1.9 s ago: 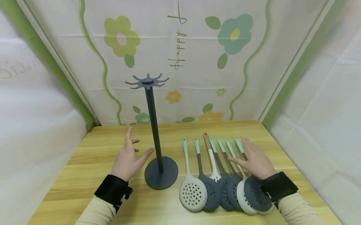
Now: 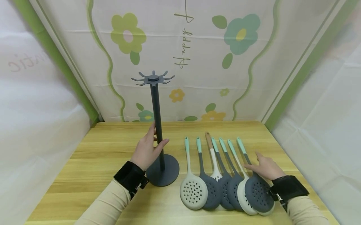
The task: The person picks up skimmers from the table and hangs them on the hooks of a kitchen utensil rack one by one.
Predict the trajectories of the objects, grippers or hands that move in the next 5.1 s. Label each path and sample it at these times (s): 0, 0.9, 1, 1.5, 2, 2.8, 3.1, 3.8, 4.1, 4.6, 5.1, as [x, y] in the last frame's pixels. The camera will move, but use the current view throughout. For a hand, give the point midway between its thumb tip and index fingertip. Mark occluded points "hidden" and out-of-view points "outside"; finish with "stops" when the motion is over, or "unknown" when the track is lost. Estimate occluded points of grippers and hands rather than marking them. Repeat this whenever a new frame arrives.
dark gray skimmer with mint handle: [252, 171] [252, 171] [252, 171] [252, 171] [253, 170] [253, 171] [253, 170] [253, 168] [253, 167] [254, 165] [254, 163]
right hand: [253, 160] [252, 165] [252, 165] [252, 167] [252, 169] [252, 169] [252, 169] [252, 166] [251, 165] [251, 162] [251, 158]

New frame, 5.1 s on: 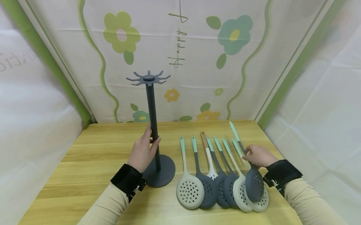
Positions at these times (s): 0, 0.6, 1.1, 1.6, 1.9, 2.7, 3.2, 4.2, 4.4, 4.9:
dark gray skimmer with mint handle: [249, 161] [249, 159] [248, 158] [248, 157] [247, 156] [244, 154] [242, 152] [236, 148] [235, 147] [232, 145]
right hand: [246, 156] [245, 155] [245, 154] [244, 153] [243, 152] [240, 151] [238, 149] [232, 147] [232, 146] [229, 144]

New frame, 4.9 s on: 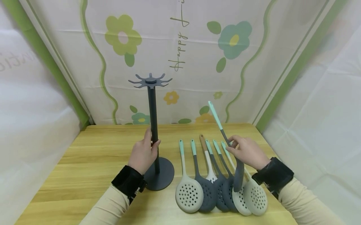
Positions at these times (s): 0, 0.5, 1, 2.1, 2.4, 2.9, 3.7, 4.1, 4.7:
dark gray skimmer with mint handle: [231, 148] [228, 145] [225, 143] [218, 137] [216, 136] [212, 134] [207, 134] [204, 132] [198, 128]
right hand: [229, 147] [226, 146] [223, 144] [217, 140] [215, 140] [211, 140] [206, 139] [202, 138] [198, 134]

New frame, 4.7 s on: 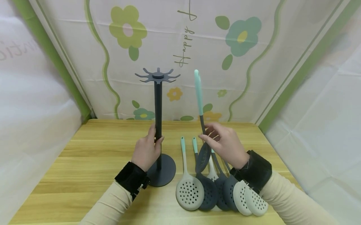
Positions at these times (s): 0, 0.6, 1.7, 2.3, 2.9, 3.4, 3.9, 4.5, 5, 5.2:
dark gray skimmer with mint handle: [203, 127] [199, 126] [195, 124] [192, 125] [185, 128] [180, 126] [176, 124] [172, 123] stops
right hand: [202, 133] [198, 132] [194, 130] [191, 130] [183, 132] [179, 133] [174, 131] [170, 131] stops

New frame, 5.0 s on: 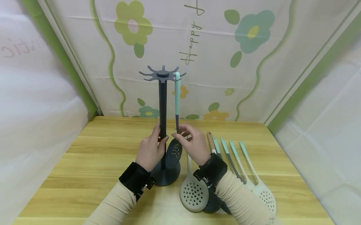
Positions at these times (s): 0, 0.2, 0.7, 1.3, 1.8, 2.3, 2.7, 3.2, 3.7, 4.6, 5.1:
right hand: [174, 133] [174, 133] [174, 132] [180, 134] [196, 134] [218, 136] [233, 144] [245, 152] [251, 161] [252, 168] [252, 168]

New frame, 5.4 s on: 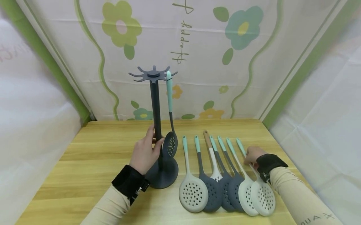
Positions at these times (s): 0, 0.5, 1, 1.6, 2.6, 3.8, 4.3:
off-white skimmer with mint handle: [254, 169] [254, 163] [253, 159] [251, 155] [247, 146] [240, 139] [236, 137]
right hand: [249, 164] [249, 156] [245, 148] [242, 143] [238, 136] [232, 129] [229, 129]

